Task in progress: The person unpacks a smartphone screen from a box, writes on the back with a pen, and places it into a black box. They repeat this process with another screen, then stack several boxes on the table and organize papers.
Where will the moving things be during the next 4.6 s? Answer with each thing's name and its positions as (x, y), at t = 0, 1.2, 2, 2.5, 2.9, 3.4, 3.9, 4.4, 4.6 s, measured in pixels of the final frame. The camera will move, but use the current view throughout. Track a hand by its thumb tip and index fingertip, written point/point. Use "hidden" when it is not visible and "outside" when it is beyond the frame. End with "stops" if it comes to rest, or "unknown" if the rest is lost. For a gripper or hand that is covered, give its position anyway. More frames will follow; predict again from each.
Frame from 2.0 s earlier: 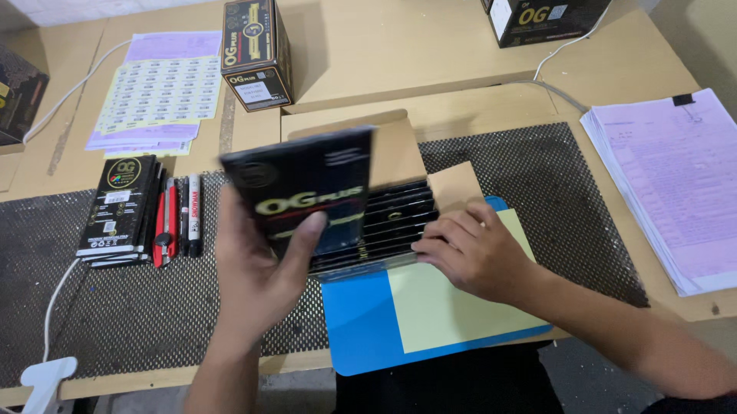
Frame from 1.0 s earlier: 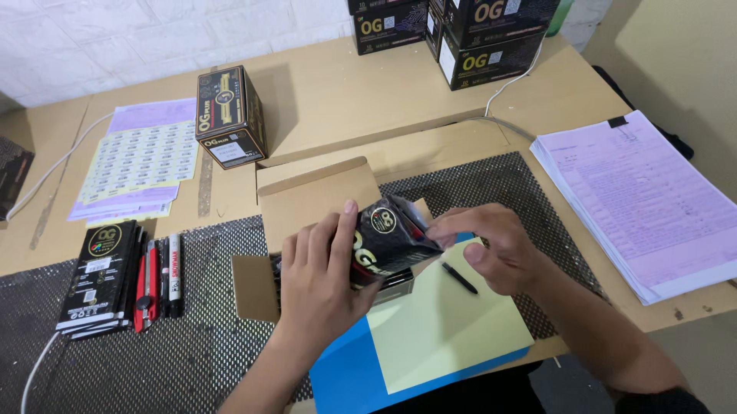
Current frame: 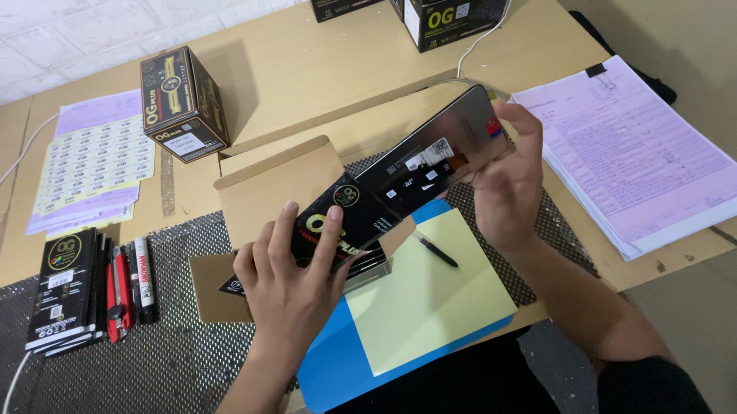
black OG Plus screen sleeve: (322, 230) (338, 227) (289, 230) (312, 238) (323, 236) hidden hidden hidden hidden
smartphone screen: (432, 159) (395, 187) hidden hidden hidden hidden hidden hidden hidden
left hand: (357, 247)/(334, 212) (371, 250)/(341, 217) (262, 250)/(249, 220) (286, 247)/(295, 221) (285, 257)/(306, 236) (353, 299)/(317, 252) (193, 302)/(180, 276) (235, 303)/(265, 273) (289, 311)/(268, 271)
right hand: (491, 169)/(500, 109) (408, 230)/(411, 178) (345, 275)/(351, 250) (356, 271)/(362, 234) (370, 234)/(358, 209) (363, 259)/(352, 234) (389, 188)/(373, 162) (365, 237)/(363, 241) (371, 280)/(349, 256)

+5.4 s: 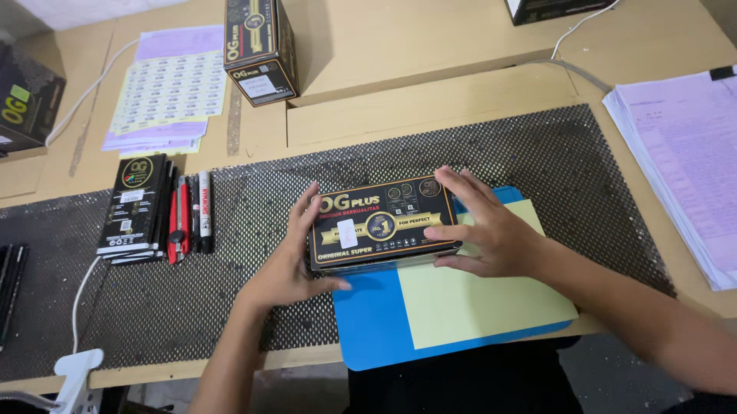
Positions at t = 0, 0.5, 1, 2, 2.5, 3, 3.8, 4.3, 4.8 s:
black and gold OG Plus box: (383, 228) (412, 193) (241, 18) outside outside (234, 8) (228, 6) stops
pair of black OG boxes: (558, 10) (558, 10) (558, 10) (558, 10) (558, 10) (558, 10) (558, 10) outside outside
left hand: (347, 294)/(321, 196) (429, 246)/(387, 172) (292, 68)/(217, 48) (275, 12)/outside (283, 51)/(210, 54) (284, 68)/(213, 63) (372, 45)/(317, 13) outside outside
right hand: (435, 261)/(422, 232) (468, 199)/(464, 158) (492, 197)/(507, 135) (498, 194)/(490, 156) (501, 198)/(489, 167) (503, 196)/(487, 167) (553, 171)/(526, 148) unknown

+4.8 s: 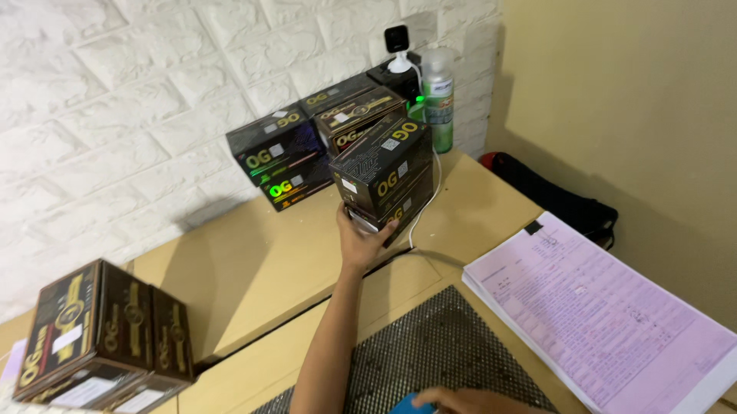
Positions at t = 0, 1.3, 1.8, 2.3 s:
pair of black OG boxes: (386, 178) (153, 318) stops
left hand: (394, 221)/(346, 200) (233, 327)/(160, 378) (229, 328)/(153, 378) (232, 319)/(160, 376)
right hand: outside/(414, 405) outside/(413, 411) outside outside

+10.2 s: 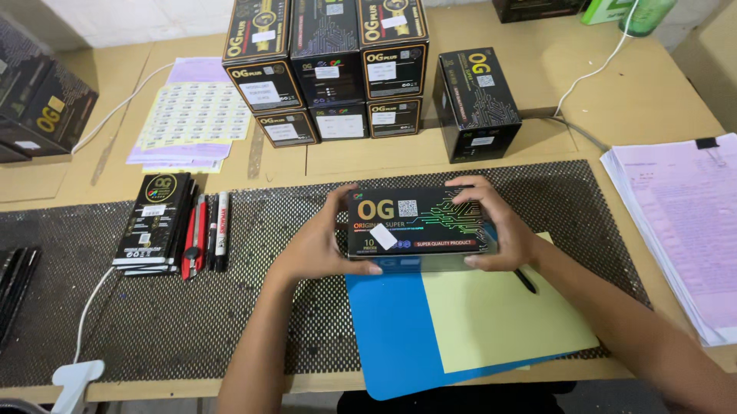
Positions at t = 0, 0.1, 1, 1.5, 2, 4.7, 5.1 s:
black OG box with tilted white sticker: (417, 224) (415, 221) (367, 175) stops
black and clear pen: (522, 277) (522, 277) (522, 277) (509, 253) (581, 204) (552, 206) (552, 206)
blue silicone mat: (403, 324) (403, 324) (403, 324) (417, 318) (425, 316) (512, 394) (469, 334)
yellow paper sheets: (507, 308) (507, 308) (507, 308) (507, 308) (512, 301) (465, 301) (564, 187)
left hand: (376, 279)/(353, 188) (375, 276)/(352, 185) (336, 194)/(309, 170) (409, 272)/(393, 245) (410, 277)/(398, 246) outside (413, 305)/(411, 302)
right hand: (463, 267)/(454, 206) (458, 260)/(454, 193) (402, 204)/(406, 151) (485, 248)/(487, 228) (496, 237)/(500, 224) (449, 278)/(456, 255) (595, 174)/(640, 144)

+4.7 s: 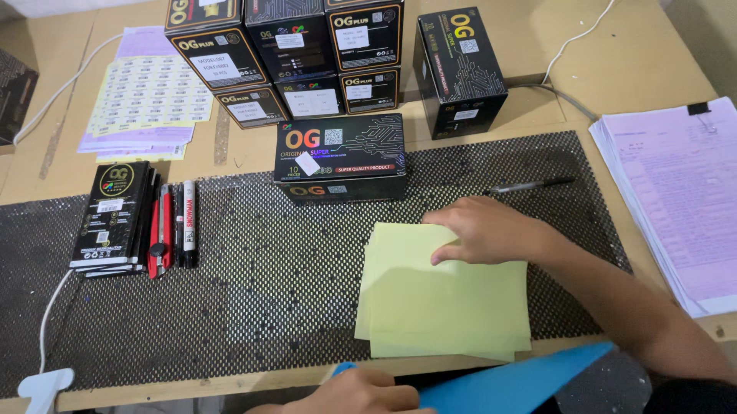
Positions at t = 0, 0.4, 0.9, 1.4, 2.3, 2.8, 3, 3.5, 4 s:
blue silicone mat: (495, 385) (450, 334) (376, 271) (373, 283) (373, 283) (373, 283) (373, 283) (356, 279) (360, 279)
yellow paper sheets: (447, 290) (544, 167) (542, 242) (412, 224) (394, 228) (392, 233) (391, 226) (486, 209) (537, 217)
left hand: outside (388, 304)/(386, 301) (338, 239)/(339, 191) (340, 270)/(336, 256) (337, 269)/(319, 253) (337, 269)/(315, 241) (337, 270)/(321, 240) (348, 231)/(331, 204) (348, 233)/(334, 222)
right hand: (432, 263)/(438, 239) (582, 149)/(632, 114) (580, 214)/(586, 218) (488, 231)/(545, 124) (455, 231)/(448, 199) (455, 231)/(448, 210) (451, 229)/(443, 205) (554, 202)/(541, 177) (605, 220)/(593, 190)

